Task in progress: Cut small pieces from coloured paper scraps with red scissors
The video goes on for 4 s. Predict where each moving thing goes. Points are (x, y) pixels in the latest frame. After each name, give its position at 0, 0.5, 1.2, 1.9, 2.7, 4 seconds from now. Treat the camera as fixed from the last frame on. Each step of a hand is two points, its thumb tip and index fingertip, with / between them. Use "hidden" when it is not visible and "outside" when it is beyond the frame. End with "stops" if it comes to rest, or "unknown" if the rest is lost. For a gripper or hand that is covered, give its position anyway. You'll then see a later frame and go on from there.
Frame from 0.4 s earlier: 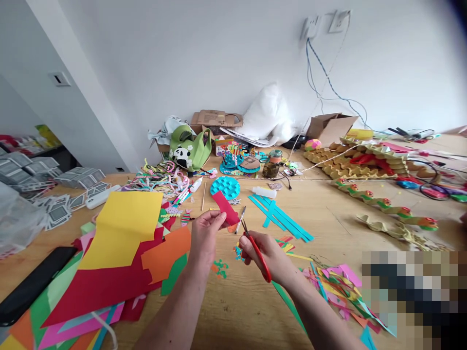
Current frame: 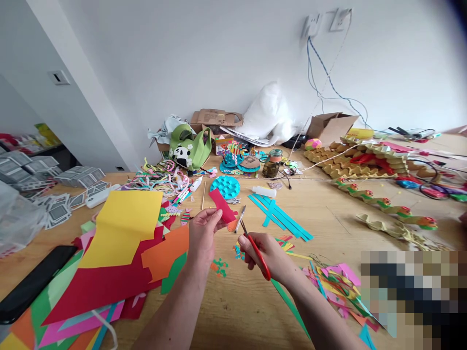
left hand: (224, 211)/(221, 213) (230, 214)/(227, 215) (235, 217)/(231, 216) (236, 218)/(231, 216) (231, 212)/(228, 215) (232, 218)/(230, 214)

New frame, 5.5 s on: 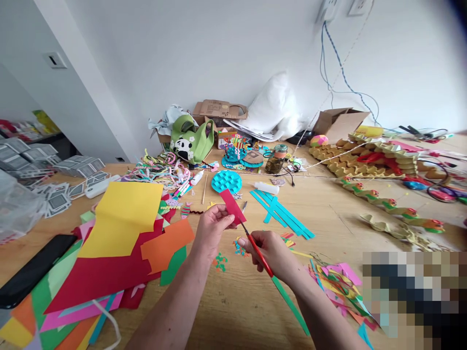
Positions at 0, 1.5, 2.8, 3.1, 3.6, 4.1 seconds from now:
red paper piece: (233, 207) (234, 209) (239, 214) stops

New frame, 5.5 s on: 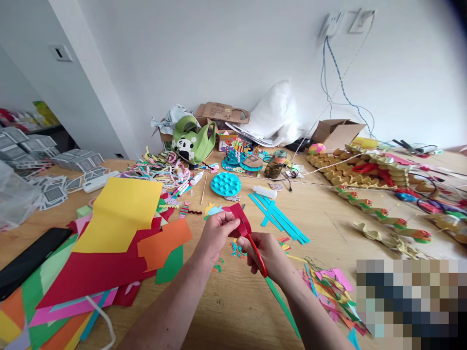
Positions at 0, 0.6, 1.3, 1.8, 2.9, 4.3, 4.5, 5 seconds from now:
red-handled scissors: (252, 245) (252, 245) (251, 244) (251, 245) (252, 246) (253, 245) (273, 236) (286, 229)
red paper piece: (238, 219) (238, 220) (237, 221) (237, 222) (238, 221) (238, 223) (235, 220) (260, 216)
narrow red paper strip: hidden hidden hidden hidden hidden (241, 238) (240, 242) (245, 253)
left hand: (243, 220)/(238, 224) (241, 218)/(236, 222) (241, 220)/(234, 226) (242, 220)/(236, 227) (239, 219)/(235, 225) (239, 222)/(238, 225) (233, 218)/(234, 219) (247, 237)/(244, 238)
right hand: (233, 240)/(245, 254) (233, 240)/(245, 254) (231, 241)/(245, 255) (231, 242)/(246, 255) (232, 244)/(246, 256) (237, 243)/(249, 258) (249, 235)/(255, 235) (262, 227)/(267, 227)

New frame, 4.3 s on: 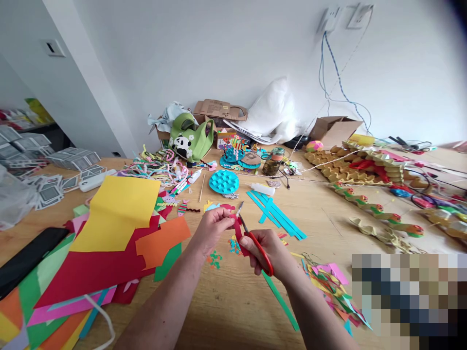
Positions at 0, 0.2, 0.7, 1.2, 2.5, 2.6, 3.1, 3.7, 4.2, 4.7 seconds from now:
red-handled scissors: (250, 241) (270, 232) (283, 225) (273, 231) (252, 239) stops
red paper piece: (236, 220) (233, 217) (258, 213) (248, 221) (226, 205) (225, 204) (224, 205) (226, 205) (225, 208) (224, 209)
narrow red paper strip: (238, 234) (237, 238) (241, 250) (258, 322) stops
left hand: (237, 219)/(236, 221) (231, 215)/(232, 216) (244, 234)/(242, 235) (254, 234)/(249, 237) (238, 212)/(236, 215) (239, 212)/(236, 215) (238, 212)/(235, 213) (239, 213)/(238, 216) stops
right hand: (235, 239)/(247, 255) (246, 231)/(253, 231) (259, 224)/(264, 224) (251, 230)/(257, 231) (236, 234)/(245, 249) (235, 235)/(246, 250) (235, 236)/(246, 249) (233, 234)/(243, 248) stops

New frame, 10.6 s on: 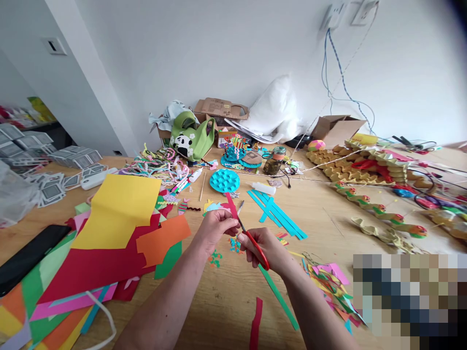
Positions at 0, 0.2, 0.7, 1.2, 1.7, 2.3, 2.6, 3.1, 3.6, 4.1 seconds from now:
red paper piece: (232, 206) (236, 205) (236, 204) (240, 205) (243, 208) (245, 207) (249, 210) (248, 212) (254, 213) (254, 213)

